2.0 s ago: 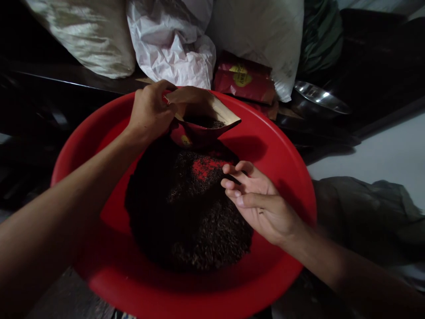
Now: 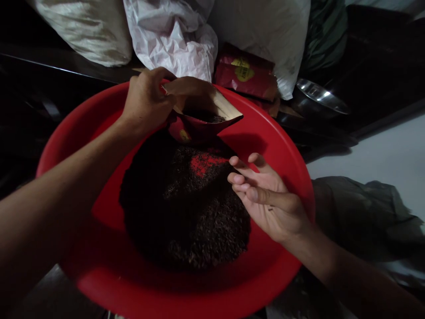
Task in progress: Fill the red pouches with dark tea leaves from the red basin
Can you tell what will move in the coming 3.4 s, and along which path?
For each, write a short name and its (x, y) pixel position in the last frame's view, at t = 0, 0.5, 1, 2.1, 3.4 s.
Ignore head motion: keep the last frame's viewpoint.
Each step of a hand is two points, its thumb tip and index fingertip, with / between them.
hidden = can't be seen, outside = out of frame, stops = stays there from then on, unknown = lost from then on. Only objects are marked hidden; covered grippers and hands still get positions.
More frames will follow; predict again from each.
red tea pouch with yellow label: (201, 113) (200, 115) (196, 104) (208, 131) (222, 144)
right hand: (243, 195)/(251, 162) (192, 222)/(193, 195) (196, 154)/(188, 131) (239, 114)/(235, 115) (237, 126)/(232, 125)

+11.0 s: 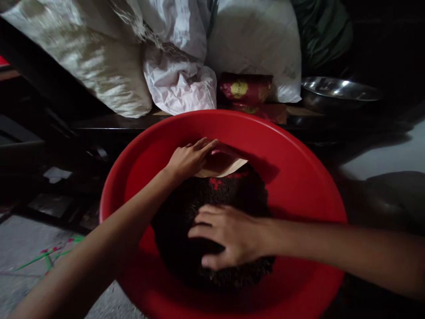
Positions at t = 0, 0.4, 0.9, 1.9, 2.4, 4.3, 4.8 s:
red tea pouch with yellow label: (220, 162) (224, 165) (215, 164) (210, 162) hidden (208, 152) (211, 154)
left hand: (203, 156)/(217, 141) (218, 157)/(222, 153) (205, 151)/(212, 146) (199, 148)/(208, 138) unknown
right hand: (208, 251)/(191, 229) (205, 283)/(190, 258) (202, 227)/(200, 223) (189, 248)/(170, 230) (211, 160)/(205, 150) (215, 155)/(208, 146) (225, 194)/(221, 190)

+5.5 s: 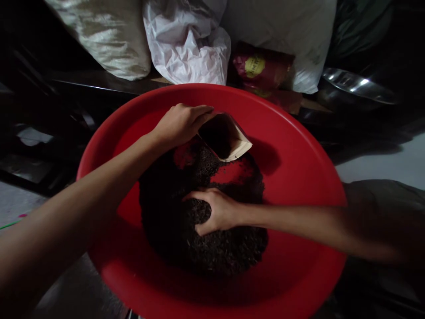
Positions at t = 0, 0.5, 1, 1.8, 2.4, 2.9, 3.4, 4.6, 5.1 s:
red tea pouch with yellow label: (222, 137) (222, 137) (224, 146) (217, 138) (223, 148) (225, 146) (218, 139) (223, 146) (215, 115)
left hand: (211, 116)/(215, 111) (214, 117)/(217, 116) (218, 123)/(222, 123) (216, 127)/(221, 124) (218, 124)/(219, 126) (218, 126)/(221, 126) (215, 119)/(217, 123) (209, 128)/(215, 133) (212, 105)/(220, 94)
right hand: (193, 233)/(179, 201) (231, 129)/(226, 125) (227, 192)/(233, 184) (214, 167)/(206, 148) (195, 182)/(192, 172) (168, 233)/(160, 198) (220, 149)/(216, 133) (194, 256)/(171, 230) (225, 124)/(217, 109)

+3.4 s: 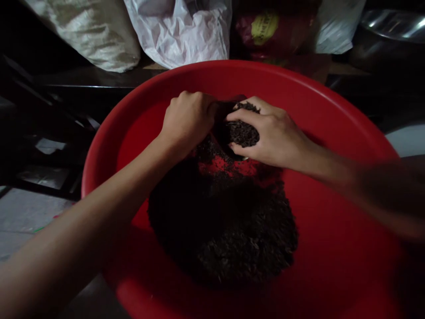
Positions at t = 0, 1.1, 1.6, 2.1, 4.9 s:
red tea pouch with yellow label: (224, 128) (231, 136) (217, 98) (230, 111) (235, 101)
left hand: (218, 104)/(221, 108) (212, 116)/(220, 121) (212, 84)/(222, 67) (208, 87)/(220, 69) (213, 85)/(219, 63)
right hand: (227, 142)/(222, 121) (208, 270)/(179, 242) (232, 109)/(220, 90) unknown

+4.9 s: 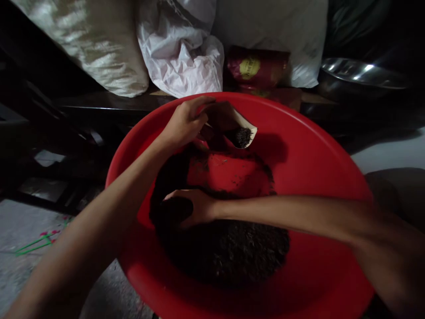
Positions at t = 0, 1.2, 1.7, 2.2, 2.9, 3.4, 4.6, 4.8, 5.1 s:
red tea pouch with yellow label: (227, 128) (211, 131) (224, 135) (233, 143) (210, 137) (220, 137) (210, 132) stops
left hand: (211, 118)/(215, 102) (208, 119)/(215, 108) (202, 126)/(218, 113) (211, 133)/(233, 119) (208, 129)/(218, 116) (199, 127)/(212, 112) (183, 98)/(185, 100) stops
right hand: (176, 232)/(163, 201) (218, 118)/(210, 117) (174, 160)/(176, 151) (150, 195)/(152, 177) (216, 153)/(208, 137) (232, 130)/(229, 125) (202, 202)/(199, 188) (195, 219)/(188, 197) (193, 254)/(182, 225)

